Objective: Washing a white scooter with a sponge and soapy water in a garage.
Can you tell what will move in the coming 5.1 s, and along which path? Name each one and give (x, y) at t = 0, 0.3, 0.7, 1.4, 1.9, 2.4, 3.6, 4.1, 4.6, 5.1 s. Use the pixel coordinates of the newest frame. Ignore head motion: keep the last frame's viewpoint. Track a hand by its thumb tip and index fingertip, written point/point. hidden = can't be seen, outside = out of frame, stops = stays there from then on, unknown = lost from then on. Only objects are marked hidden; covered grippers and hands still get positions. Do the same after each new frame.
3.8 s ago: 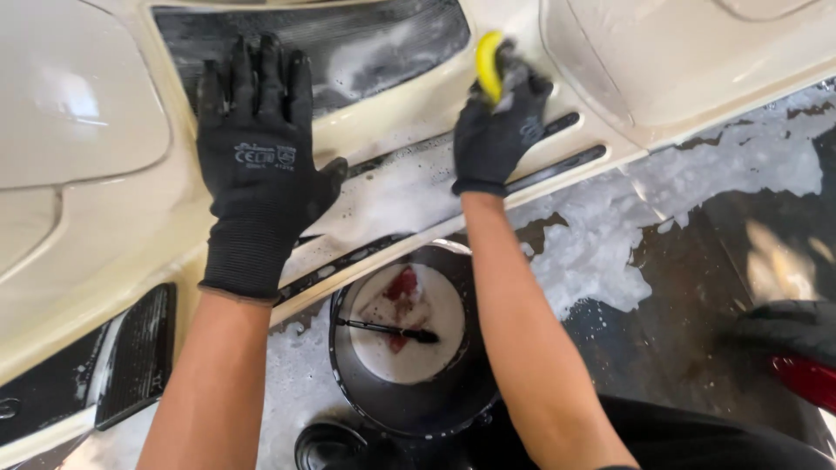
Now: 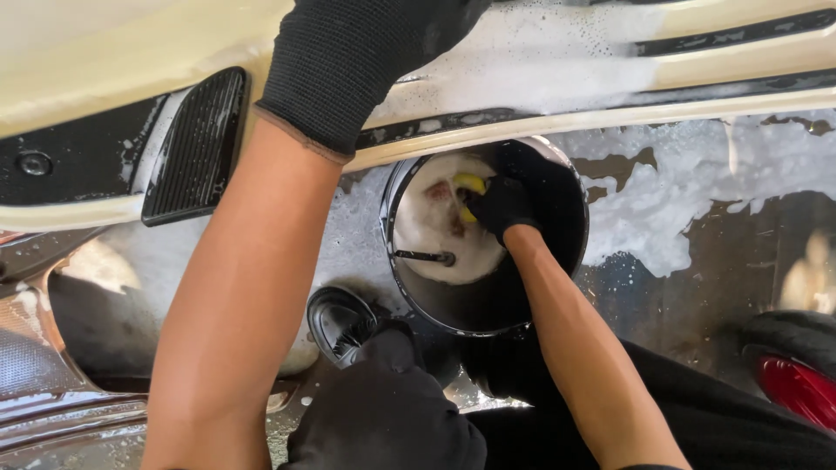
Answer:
round yellow sponge: (470, 191) (472, 183) (450, 204) stops
red rectangular scouring pad: (440, 198) (440, 198) (491, 185) (693, 131) (748, 29) (636, 34) (742, 27) (439, 61) (507, 62) (637, 23)
right hand: (471, 200)/(480, 187) (469, 207)/(481, 187) (432, 237)/(431, 220) (685, 177)/(756, 90) (768, 47)/(781, 9) (630, 71)/(704, 4) (728, 73)/(785, 10) (438, 120)/(465, 83) (566, 72)/(543, 21) (627, 60)/outside

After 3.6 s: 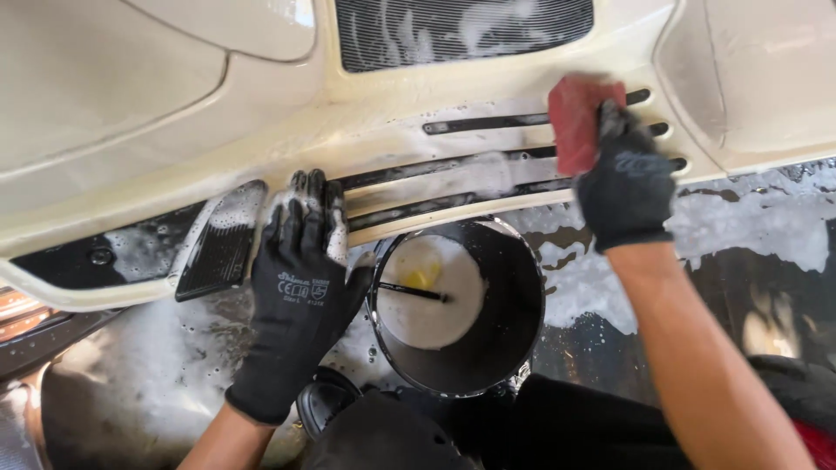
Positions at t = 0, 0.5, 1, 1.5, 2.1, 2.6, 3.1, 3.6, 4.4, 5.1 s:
red rectangular scouring pad: (583, 121) (373, 168) (434, 159) (519, 123) (177, 179) outside (387, 72) (444, 10) (380, 2) outside
left hand: (367, 267)/(329, 202) (344, 285)/(295, 216) (326, 280)/(294, 226) (390, 260)/(378, 184) (279, 308)/(244, 262) (151, 341)/(120, 301) (227, 274)/(157, 226) (355, 224)/(336, 152) (382, 185)/(369, 94) (344, 170)/(332, 60)
right hand: (580, 151)/(599, 112) (383, 208)/(398, 180) (461, 167)/(440, 138) (515, 149)/(529, 107) (201, 191)/(169, 149) (58, 245)/(9, 207) (416, 114)/(399, 45) (445, 49)/outside (410, 13)/outside (373, 17)/outside

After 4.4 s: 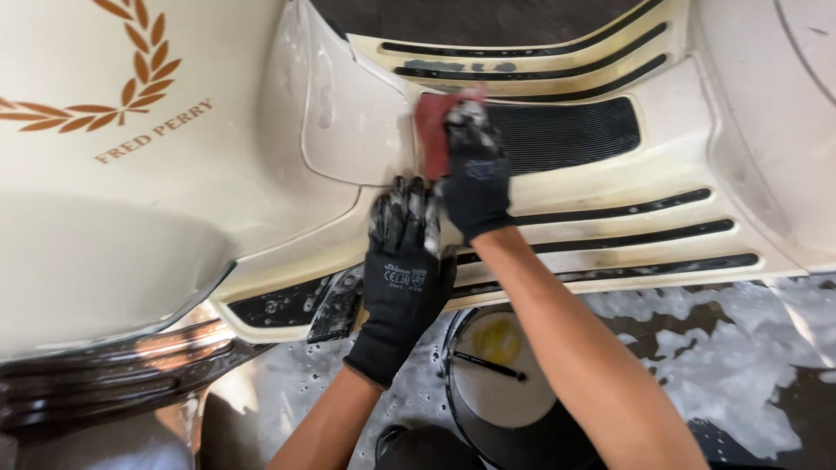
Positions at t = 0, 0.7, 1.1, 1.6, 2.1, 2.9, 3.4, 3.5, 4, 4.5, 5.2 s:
round yellow sponge: (495, 341) (495, 341) (495, 341) (495, 341) (495, 341) (495, 341) (495, 341) (495, 341) (495, 341) (495, 341) (485, 361)
red rectangular scouring pad: (443, 131) (423, 120) (552, 247) (558, 323) (565, 407) (527, 133) (611, 242) (603, 227) (567, 376) (525, 426) (493, 424)
left hand: (451, 257)/(435, 197) (423, 249)/(408, 180) (449, 267)/(431, 210) (482, 255)/(460, 194) (493, 232)/(468, 171) (491, 235)/(475, 172) (479, 235)/(461, 166) (475, 244)/(449, 182) (490, 249)/(475, 189) (453, 368)/(444, 313) (484, 379)/(477, 326)
right hand: (464, 134)/(458, 123) (440, 139)/(439, 102) (573, 232)/(556, 218) (508, 358)/(508, 354) (569, 388)/(548, 365) (548, 153)/(537, 128) (630, 269)/(599, 239) (627, 276)/(593, 240) (588, 411)/(553, 376) (537, 434)/(506, 410) (435, 379)/(424, 356)

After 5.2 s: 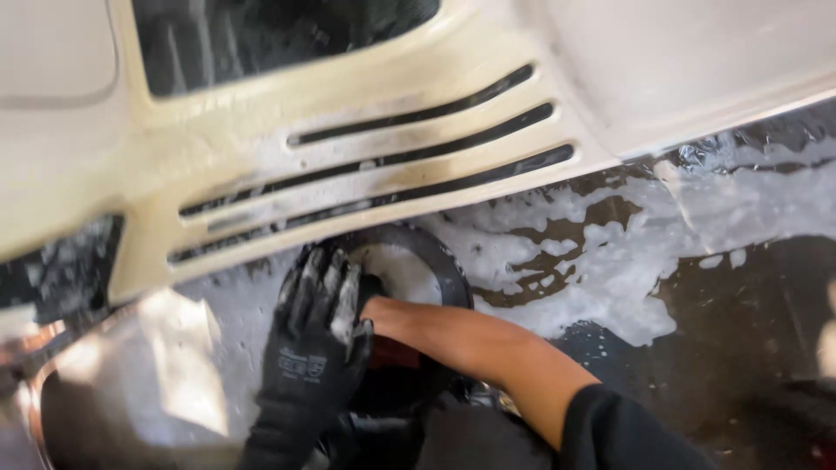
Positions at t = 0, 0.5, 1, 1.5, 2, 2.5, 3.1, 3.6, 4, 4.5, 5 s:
round yellow sponge: (388, 306) (386, 308) outside (561, 185) (490, 300) (433, 344) (454, 344) (454, 344) hidden hidden hidden
red rectangular scouring pad: (393, 354) (393, 354) (393, 354) (393, 354) (393, 354) (393, 354) (419, 310) (392, 277) (397, 295) (394, 302) (388, 313)
left hand: (365, 320)/(351, 260) (362, 281)/(352, 215) (372, 270)/(376, 215) (367, 270)/(361, 204) (360, 271)/(348, 206) (337, 268)/(314, 208) (360, 262)/(343, 200) (341, 243)/(314, 185) (354, 247)/(333, 188) (340, 248)/(309, 183) (337, 266)/(302, 187)
right hand: (346, 312)/(333, 289) (407, 317)/(400, 300) outside (557, 213)/(563, 165) (497, 299)/(491, 260) (422, 330)/(420, 319) (430, 320)/(428, 308) (427, 311)/(420, 274) (417, 330)/(416, 307) (374, 308)/(369, 308) (359, 293)/(353, 288)

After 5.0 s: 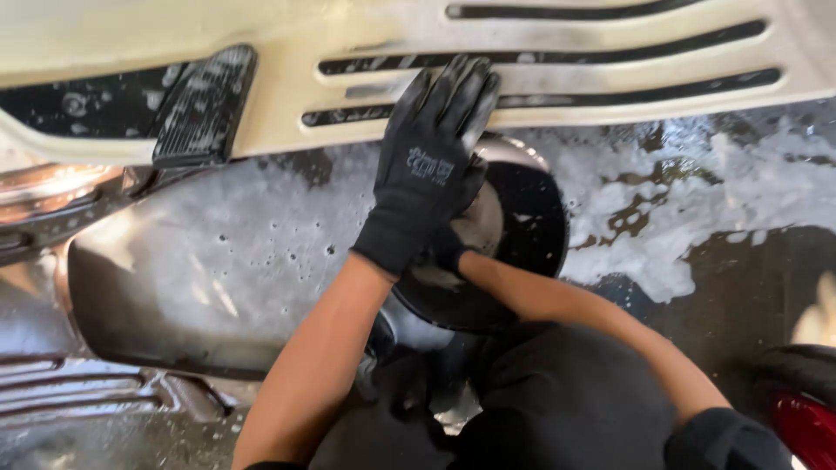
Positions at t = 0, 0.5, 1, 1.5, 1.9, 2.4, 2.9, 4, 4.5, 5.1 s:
round yellow sponge: hidden (627, 172) (782, 79) (755, 54) (757, 102) (688, 112) (803, 140) (753, 152) (673, 352) (820, 409)
red rectangular scouring pad: (476, 259) (503, 275) stops
left hand: (476, 181)/(482, 92) (528, 179)/(533, 107) (626, 152)/(647, 88) (609, 138)/(648, 86) (614, 133)/(649, 80) (615, 134)/(651, 86) (621, 134)/(651, 84) (622, 185)/(661, 117) (621, 199)/(677, 134) (619, 223)/(668, 149)
right hand: (412, 230)/(403, 224) (640, 218)/(625, 182) (773, 130)/(814, 48) (760, 101)/(788, 31) (771, 129)/(790, 55) (731, 136)/(723, 85) (812, 170)/(813, 112) (729, 187)/(738, 141) (663, 347)/(649, 313) (522, 306)/(516, 291)

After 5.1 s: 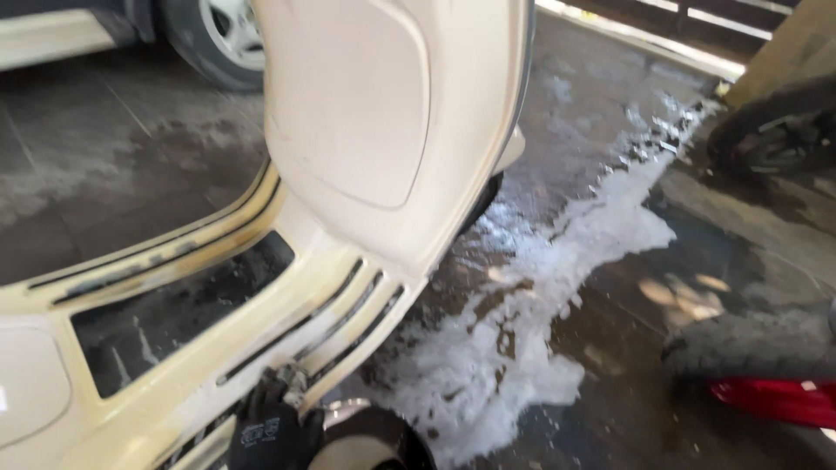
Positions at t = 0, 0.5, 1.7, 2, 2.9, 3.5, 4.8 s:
round yellow sponge: (412, 420) (433, 393) (369, 16) (358, 228) outside hidden outside
left hand: (319, 406)/(302, 360) (462, 152)/(422, 66) (435, 194)/(365, 144) (359, 337)/(331, 330) outside outside outside
right hand: outside (465, 328)/(453, 328) (415, 110)/(360, 96) (363, 158)/(333, 194) outside unknown

